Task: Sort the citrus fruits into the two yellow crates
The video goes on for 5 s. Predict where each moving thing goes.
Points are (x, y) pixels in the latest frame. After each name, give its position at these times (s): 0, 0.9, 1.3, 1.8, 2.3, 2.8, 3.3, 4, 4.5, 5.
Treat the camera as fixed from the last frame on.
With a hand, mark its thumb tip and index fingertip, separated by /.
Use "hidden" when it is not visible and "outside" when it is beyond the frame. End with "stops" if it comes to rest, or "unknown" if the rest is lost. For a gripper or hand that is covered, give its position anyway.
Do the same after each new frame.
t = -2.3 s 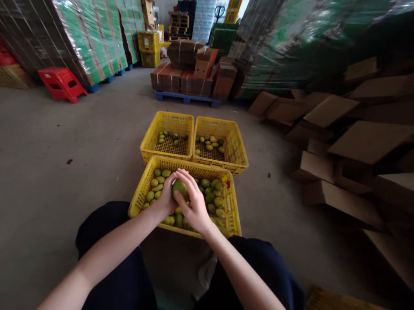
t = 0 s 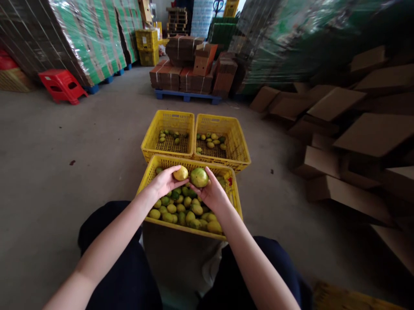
large green lemon: (199, 177) (203, 172) (209, 175) (202, 174) (208, 176) (208, 169) (203, 168) (194, 172) (194, 172) (201, 171)
small yellow lemon: (180, 173) (183, 165) (182, 167) (184, 166) (177, 165) (179, 165) (184, 165) (169, 161) (166, 167) (171, 168)
left hand: (179, 166)/(183, 166) (179, 163)/(181, 161) (180, 163)/(184, 161) (176, 162)/(180, 159) (179, 159)/(182, 160) (172, 158)/(184, 161) (180, 163)/(184, 162) (161, 161)/(168, 158) (161, 164)/(172, 162) (170, 160)/(174, 162)
right hand: (203, 166)/(196, 172) (212, 164)/(205, 164) (215, 162)/(210, 166) (210, 164)/(201, 166) (214, 165)/(211, 168) (219, 161)/(210, 161) (213, 163)/(205, 163) (201, 171)/(199, 170) (201, 170)/(196, 168) (208, 170)/(198, 167)

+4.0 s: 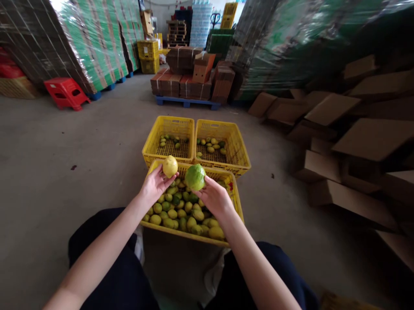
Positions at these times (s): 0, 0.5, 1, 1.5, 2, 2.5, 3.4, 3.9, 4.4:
large green lemon: (195, 177) (195, 177) (202, 176) (211, 192) (212, 190) (217, 185) (195, 204) (212, 155) hidden
small yellow lemon: (170, 166) (167, 172) (172, 173) (169, 184) (170, 181) (179, 209) hidden hidden hidden
left hand: (162, 166)/(169, 163) (162, 169)/(173, 167) (171, 165)/(174, 167) (171, 167)/(180, 181) (171, 168)/(181, 176) (180, 189)/(186, 190) (176, 186)/(181, 186) (163, 176)/(167, 173) (163, 174)/(168, 172)
right hand: (202, 176)/(200, 175) (202, 175)/(196, 173) (209, 174)/(198, 172) (217, 171)/(204, 182) (214, 173)/(207, 178) (220, 177)/(217, 174) (193, 191)/(195, 196) (219, 155)/(214, 156) (209, 187)/(211, 186)

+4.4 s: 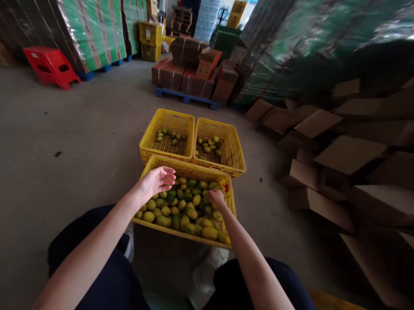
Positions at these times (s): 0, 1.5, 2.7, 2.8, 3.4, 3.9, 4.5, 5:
large green and yellow lemon: hidden (157, 169) (196, 178) (196, 178) (193, 166) (194, 173) (198, 174) (199, 175)
small yellow-green lemon: hidden hidden (223, 183) (221, 184) (209, 178) (215, 176) (218, 179) (217, 180)
left hand: (166, 173)/(173, 172) (154, 160)/(157, 158) (203, 192)/(197, 167) (202, 190)/(197, 166) (200, 175)/(189, 159) (205, 185)/(191, 167) (205, 188)/(197, 163) (205, 190)/(198, 163)
right hand: (206, 187)/(207, 186) (169, 196)/(169, 191) (220, 191)/(226, 181) (217, 192)/(227, 182) (205, 188)/(211, 175) (208, 186)/(221, 174) (211, 188)/(225, 174) (212, 188)/(224, 177)

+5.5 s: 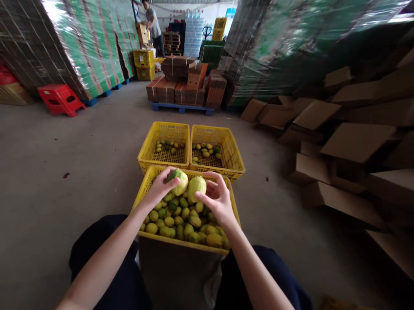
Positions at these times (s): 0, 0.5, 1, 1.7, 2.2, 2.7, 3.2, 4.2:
large green and yellow lemon: (177, 182) (178, 185) (181, 176) (170, 182) (174, 182) (172, 181) (178, 183) (177, 197)
small yellow-green lemon: (197, 189) (195, 189) (200, 180) (201, 190) (198, 191) (200, 195) (198, 193) (184, 190)
left hand: (183, 180)/(182, 175) (180, 173)/(183, 181) (175, 169)/(177, 169) (168, 169)/(175, 174) (172, 170)/(176, 174) (169, 172)/(179, 176) (173, 173)/(182, 171) (180, 184)/(180, 186)
right hand: (193, 194)/(202, 178) (196, 182)/(196, 185) (202, 184)/(204, 174) (202, 179)/(199, 184) (198, 179)/(198, 183) (199, 181)/(195, 185) (201, 181)/(197, 182) (182, 197)/(179, 177)

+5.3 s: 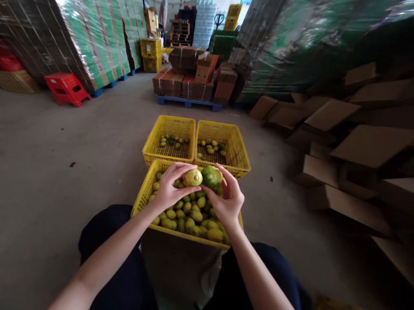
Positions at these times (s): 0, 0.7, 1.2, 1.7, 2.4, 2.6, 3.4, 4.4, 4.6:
large green and yellow lemon: (211, 177) (213, 178) (204, 187) (205, 184) (206, 184) (206, 183) (215, 178) stops
left hand: (199, 189)/(195, 168) (198, 189)/(197, 167) (186, 167)/(190, 175) (186, 170)/(192, 177) (187, 171)/(192, 178) (191, 171)/(192, 176) (200, 188)/(195, 171) (198, 184)/(197, 168) (198, 184)/(197, 167)
right hand: (204, 185)/(217, 167) (206, 187)/(218, 171) (206, 175)/(201, 182) (208, 173)/(202, 180) (208, 172)/(202, 180) (208, 174)/(206, 179) (208, 187)/(223, 175) (205, 185)/(219, 174) (205, 185)/(218, 174)

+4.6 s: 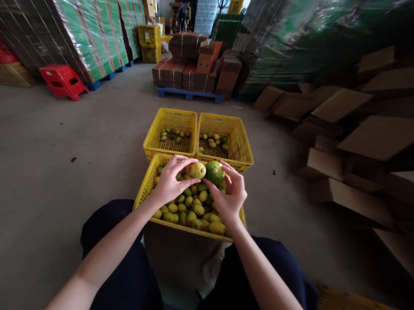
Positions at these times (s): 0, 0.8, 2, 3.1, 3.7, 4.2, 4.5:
large green and yellow lemon: (215, 172) (210, 171) (206, 170) (204, 176) (218, 167) (214, 173) (214, 173)
small yellow-green lemon: (197, 171) (192, 164) (189, 164) (187, 169) (194, 166) (195, 173) (195, 173)
left hand: (201, 179)/(199, 162) (187, 161)/(189, 158) (188, 161)/(189, 163) (184, 157)/(186, 173) (199, 175)/(192, 159) (198, 184)/(197, 166) (199, 183)/(198, 164)
right hand: (208, 180)/(221, 169) (211, 175)/(216, 164) (214, 174)/(207, 168) (209, 167)/(197, 179) (214, 176)/(225, 166) (211, 187)/(221, 172) (211, 187)/(219, 171)

